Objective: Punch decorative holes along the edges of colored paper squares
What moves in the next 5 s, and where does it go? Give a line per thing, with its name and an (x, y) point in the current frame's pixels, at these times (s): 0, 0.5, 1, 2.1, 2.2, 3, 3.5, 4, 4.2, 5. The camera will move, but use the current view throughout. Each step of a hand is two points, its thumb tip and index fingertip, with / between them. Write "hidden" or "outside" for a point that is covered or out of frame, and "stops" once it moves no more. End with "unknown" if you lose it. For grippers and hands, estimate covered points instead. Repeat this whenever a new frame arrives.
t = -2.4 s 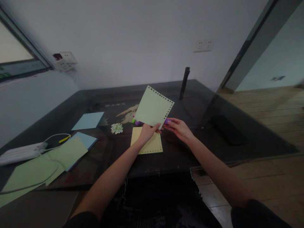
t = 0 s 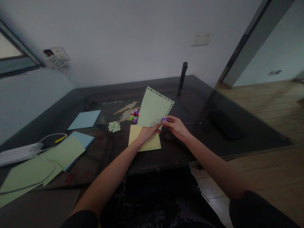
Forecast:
light green paper square with punched edges: (155, 108) (155, 108) (155, 108) (155, 107) (155, 107) (153, 107) (148, 104) (149, 104) (149, 104) (147, 103)
left hand: (161, 124)/(160, 129) (161, 124)/(161, 129) (161, 124)/(161, 130) (162, 124)/(162, 123) (162, 124)/(162, 123) (160, 123)/(161, 125) (157, 120)/(158, 123) (158, 120)/(158, 123) (157, 120)/(158, 122) (156, 119)/(156, 120)
right hand: (162, 122)/(164, 119) (162, 122)/(165, 120) (162, 122)/(165, 121) (163, 120)/(165, 119) (163, 120)/(165, 119) (164, 119)/(164, 118) (167, 114)/(166, 121) (163, 121)/(164, 120) stops

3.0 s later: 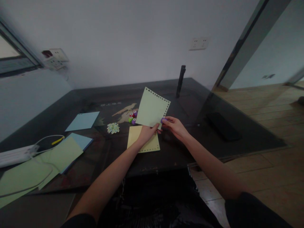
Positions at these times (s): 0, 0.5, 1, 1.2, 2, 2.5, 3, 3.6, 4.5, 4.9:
light green paper square with punched edges: (152, 108) (147, 106) (148, 106) (149, 106) (146, 105) (142, 105) (142, 105) (152, 103) (166, 112) (177, 114)
small purple craft punch: (164, 120) (166, 122) (164, 123) (164, 123) (164, 125) (167, 118) (169, 107) hidden hidden hidden
left hand: (159, 124)/(160, 126) (156, 122)/(157, 124) (157, 122)/(157, 124) (156, 122)/(157, 124) (155, 121)/(155, 122) (152, 119)/(153, 120) (151, 119)/(152, 123) (151, 120)/(150, 124) (154, 121)/(152, 119) (163, 122)/(163, 121)
right hand: (163, 121)/(163, 120) (166, 116)/(164, 123) (162, 123)/(163, 122) (162, 123)/(163, 122) (161, 123)/(162, 124) (166, 118)/(165, 114) (166, 109)/(167, 107) (165, 110)/(164, 109) (175, 113)/(175, 112) (185, 116)/(187, 116)

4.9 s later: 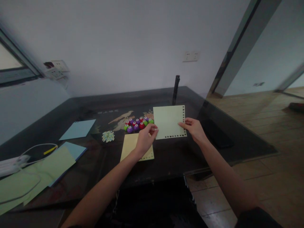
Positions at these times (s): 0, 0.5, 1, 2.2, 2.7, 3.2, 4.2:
light green paper square with punched edges: (170, 122) (175, 134) (177, 139) (176, 141) (168, 143) stops
left hand: (157, 130)/(157, 129) (164, 139)/(166, 137) (165, 144)/(167, 139) (166, 145)/(167, 141) (152, 132)/(156, 126) (129, 133)/(131, 132) (134, 142)/(133, 134)
right hand: (178, 124)/(180, 123) (182, 134)/(182, 128) (185, 138)/(183, 125) (182, 136)/(180, 130) (181, 127)/(180, 125) (147, 135)/(147, 129) (144, 140)/(145, 133)

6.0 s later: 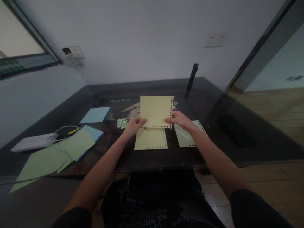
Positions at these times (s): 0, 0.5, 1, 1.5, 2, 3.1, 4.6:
yellow paper square with punched edges: (156, 112) (156, 112) (173, 99) (180, 100) (178, 104) (186, 100) (180, 104)
small green craft punch: (139, 116) (139, 116) (139, 116) (139, 116) (137, 115) (166, 116) (166, 116)
left hand: (147, 120)/(145, 124) (147, 120)/(146, 124) (137, 115)/(139, 115) (140, 115)/(138, 115) (140, 116)/(138, 116) (167, 117)/(164, 114) (168, 118)/(165, 119)
right hand: (164, 121)/(163, 119) (164, 120)/(163, 120) (176, 111)/(176, 110) (181, 112)/(181, 112) (178, 115)/(178, 115) (180, 113)/(181, 111) (176, 117)/(176, 115)

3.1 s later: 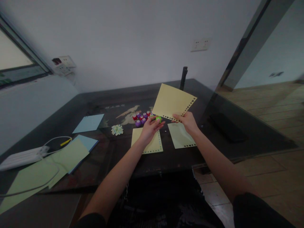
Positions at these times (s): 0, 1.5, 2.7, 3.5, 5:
yellow paper square with punched edges: (173, 103) (169, 107) stops
right hand: (172, 115)/(173, 113) (169, 119)/(169, 117) stops

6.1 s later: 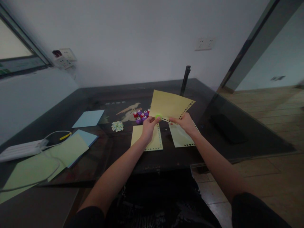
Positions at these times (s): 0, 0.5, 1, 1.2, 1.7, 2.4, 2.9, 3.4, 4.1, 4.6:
yellow paper square with punched edges: (170, 106) (170, 106) (169, 106) (169, 106) (170, 105) (171, 105) (172, 104) (177, 101) stops
small green craft punch: (158, 117) (158, 117) (158, 117) (158, 117) (160, 118) (160, 117) (161, 117) (163, 122) (165, 128) (162, 126)
left hand: (161, 117)/(160, 119) (160, 117)/(159, 120) (160, 118)/(160, 120) (160, 118)/(160, 120) (162, 118)/(162, 119) (162, 118)/(162, 120) (164, 119)/(163, 118) (167, 125)/(166, 122) (167, 124)/(168, 128) (162, 120)/(166, 127)
right hand: (169, 120)/(169, 117) (168, 120)/(168, 116) (169, 120)/(168, 117) (169, 120)/(169, 118) (170, 119)/(170, 116) (171, 118)/(171, 114) (172, 116)/(172, 112) (175, 114)/(176, 110) stops

